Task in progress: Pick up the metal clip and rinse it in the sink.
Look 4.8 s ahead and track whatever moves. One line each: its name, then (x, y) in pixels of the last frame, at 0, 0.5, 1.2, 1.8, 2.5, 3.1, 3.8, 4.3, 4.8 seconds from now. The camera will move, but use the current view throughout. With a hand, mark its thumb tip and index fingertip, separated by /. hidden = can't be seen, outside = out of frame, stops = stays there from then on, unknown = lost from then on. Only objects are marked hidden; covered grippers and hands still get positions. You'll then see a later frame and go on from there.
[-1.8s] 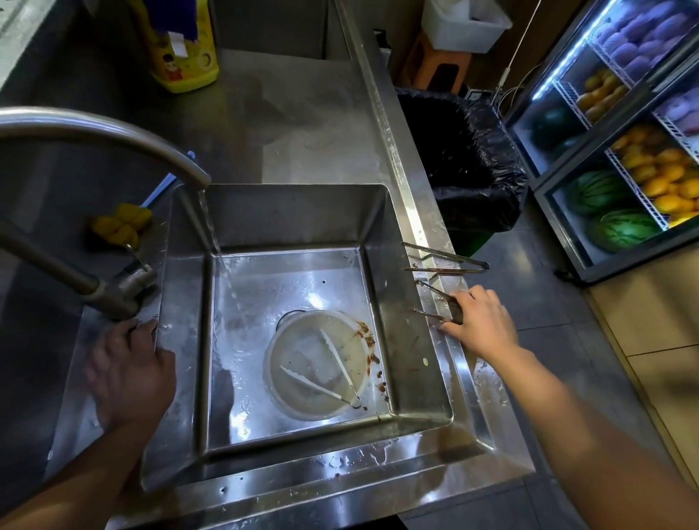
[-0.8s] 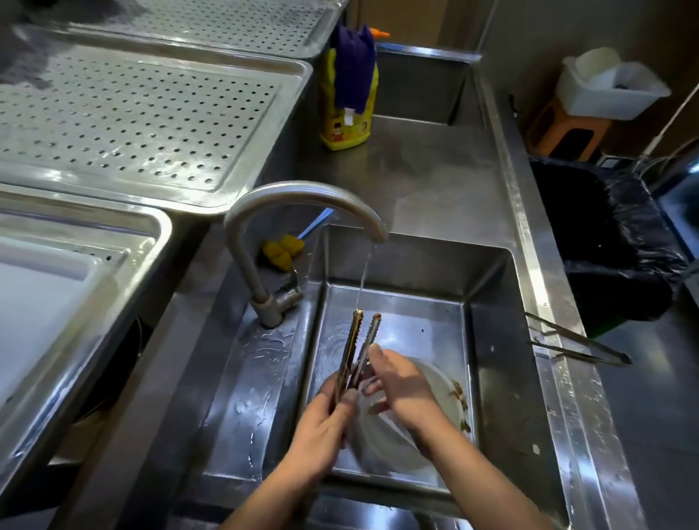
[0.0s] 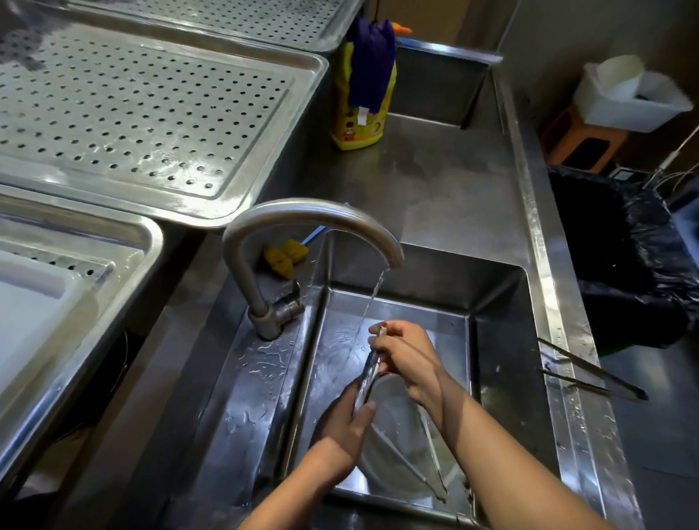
metal tongs: (368, 375) (361, 356) (345, 345) (343, 344) (347, 348) (347, 345) (378, 348) (383, 356) (382, 360)
left hand: (376, 398)/(378, 374) (367, 377)/(354, 345) (352, 364)/(335, 336) (351, 360)/(340, 331) (349, 364)/(335, 335) (351, 363)/(350, 337) (379, 342)/(392, 362) (356, 311)/(366, 307) (359, 314)/(369, 323)
right hand: (372, 333)/(371, 337) (369, 310)/(365, 313) (353, 301)/(350, 307) (356, 298)/(349, 314) (356, 305)/(352, 311) (349, 324)/(355, 324) (384, 347)/(386, 357) (388, 360)/(390, 374) (386, 371)/(393, 388)

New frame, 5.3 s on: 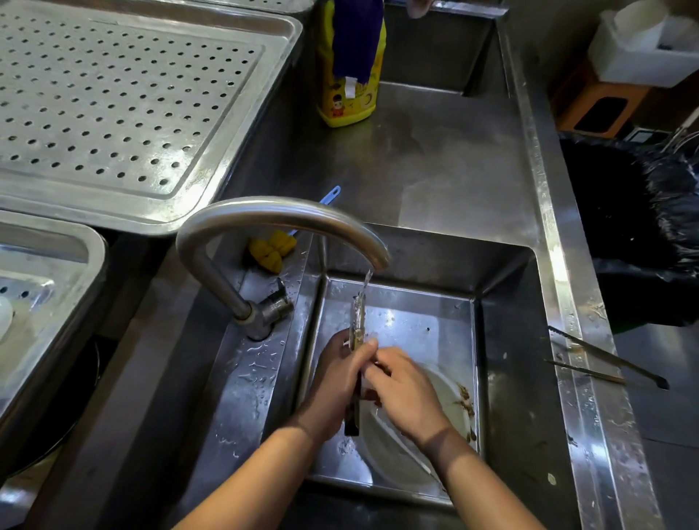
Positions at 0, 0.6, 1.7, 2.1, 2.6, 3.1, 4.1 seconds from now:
metal tongs: (356, 363) (336, 348) (347, 338) (343, 347) (380, 333) (382, 341) (372, 349)
left hand: (375, 338)/(377, 344) (360, 331)/(364, 326) (365, 341)/(357, 315) (348, 322)/(350, 327) (356, 293)/(365, 308) (355, 301)/(370, 313) (359, 294)/(373, 301)
right hand: (365, 363)/(356, 365) (342, 310)/(349, 322) (361, 291)/(362, 297) (372, 321)/(377, 317) (387, 343)/(375, 364) (397, 356)/(376, 358) (382, 366)/(375, 348)

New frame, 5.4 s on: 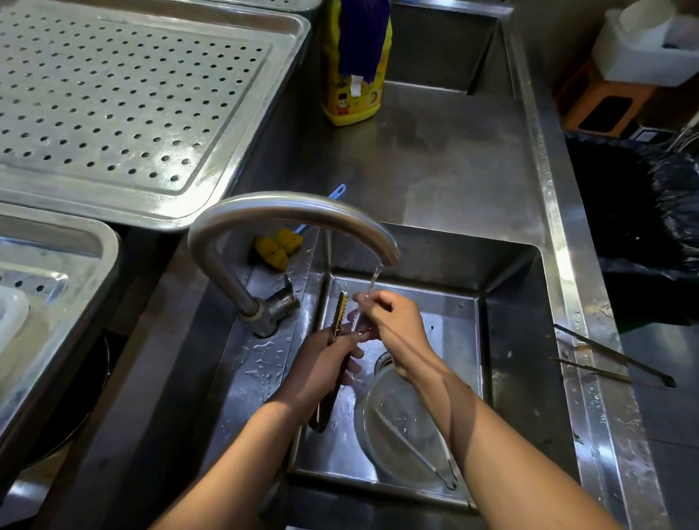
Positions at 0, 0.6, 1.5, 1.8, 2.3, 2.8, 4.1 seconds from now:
metal tongs: (336, 358) (341, 339) (373, 296) (360, 319) (350, 307) (430, 411) (415, 437)
left hand: (355, 333)/(365, 340) (357, 327)/(361, 330) (387, 278)/(392, 288) (358, 284)/(378, 324) (293, 364)/(295, 364) (282, 377)/(280, 348) (284, 374)/(279, 346)
right hand: (360, 298)/(352, 303) (359, 302)/(354, 304) (373, 276)/(367, 263) (348, 270)/(343, 281) (342, 249)/(339, 272) (395, 381)/(399, 388) (409, 397)/(420, 385)

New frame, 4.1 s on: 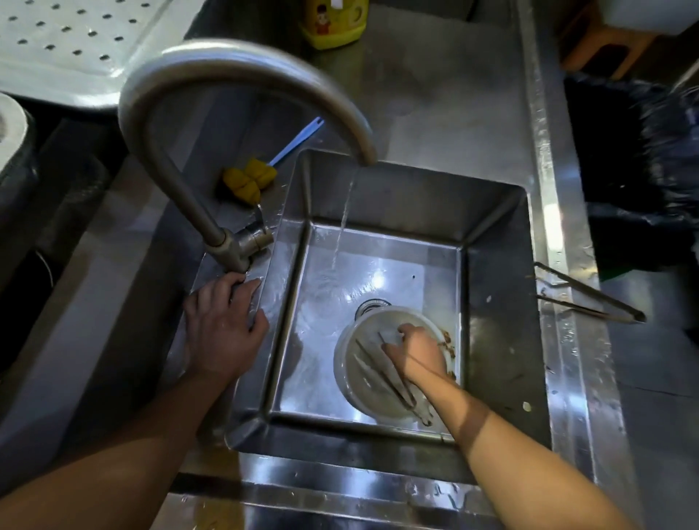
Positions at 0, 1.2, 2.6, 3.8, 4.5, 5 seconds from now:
metal tongs: (588, 296) (572, 293) (320, 336) (332, 287) (319, 286) (318, 277)
left hand: (257, 313)/(252, 285) (257, 315)/(251, 291) (319, 338)/(336, 365) (324, 260)/(352, 293) (318, 277)/(334, 293) (305, 277)/(323, 294)
right hand: (388, 339)/(399, 328) (550, 305)/(572, 289) (327, 290)/(318, 305) (323, 257)/(321, 253) (332, 213)/(321, 233) (334, 213)/(333, 220)

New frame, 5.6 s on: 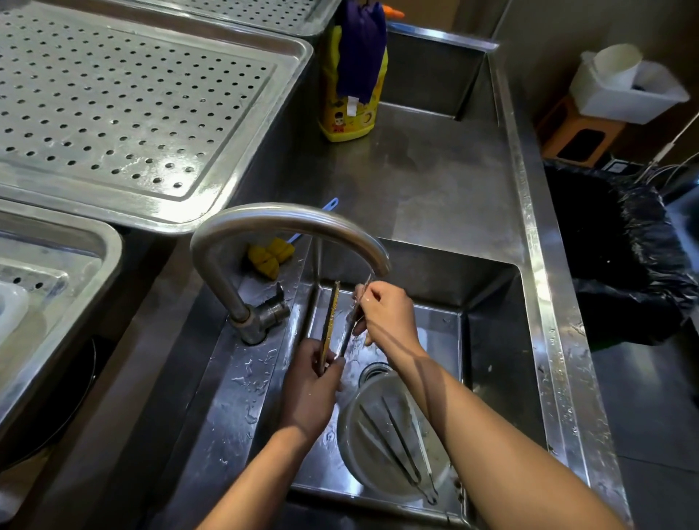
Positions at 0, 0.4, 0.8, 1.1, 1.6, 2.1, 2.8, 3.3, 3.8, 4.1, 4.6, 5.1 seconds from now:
metal tongs: (336, 342) (320, 348) (329, 350) (337, 365) (331, 362) (336, 358) (351, 355) (329, 357) (329, 354) (329, 353) (326, 361) (325, 367)
left hand: (338, 361)/(331, 361) (328, 370)/(332, 349) (326, 376)/(324, 337) (321, 396)/(327, 353) (322, 391)/(333, 358) (329, 337)/(348, 349) (358, 338)/(364, 364) (341, 375)/(350, 374) (339, 382)/(338, 390) (338, 381)/(349, 372) (325, 382)/(335, 362) (330, 332)/(343, 354)
right hand: (354, 298)/(349, 303) (336, 317)/(327, 308) (342, 317)/(334, 303) (355, 320)/(342, 319) (342, 323)/(334, 320) (338, 317)/(341, 323) (357, 321)/(356, 330) (349, 319)/(341, 324) (350, 319)/(339, 320) (345, 329)/(337, 313) (342, 330)/(335, 327) (344, 300)/(334, 313)

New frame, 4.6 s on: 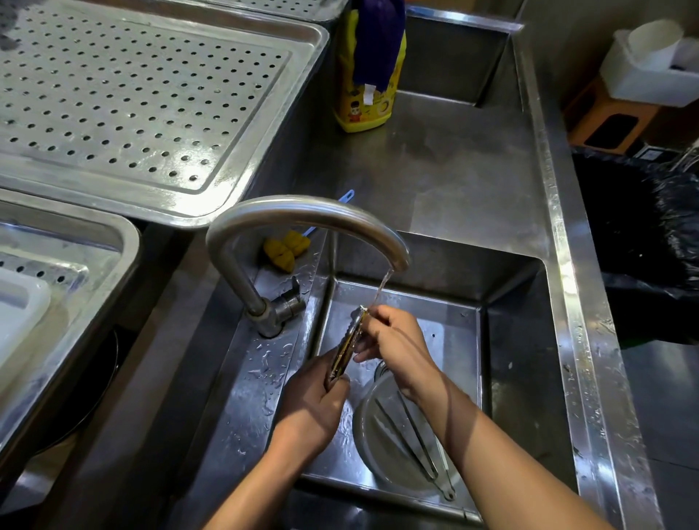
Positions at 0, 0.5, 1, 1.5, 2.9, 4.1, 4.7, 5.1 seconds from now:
metal tongs: (342, 356) (341, 363) (359, 347) (381, 346) (364, 312) (422, 411) (421, 430) (416, 433)
left hand: (341, 377)/(351, 358) (346, 327)/(359, 349) (347, 302)/(374, 335) (386, 295)/(404, 320) (355, 287)/(364, 270) (280, 376)/(280, 344) stops
right hand: (358, 325)/(351, 321) (361, 294)/(350, 308) (369, 283)/(363, 299) (374, 332)/(379, 314) (360, 283)/(346, 307) (408, 391)/(417, 416) (402, 421)/(421, 423) (395, 421)/(409, 407)

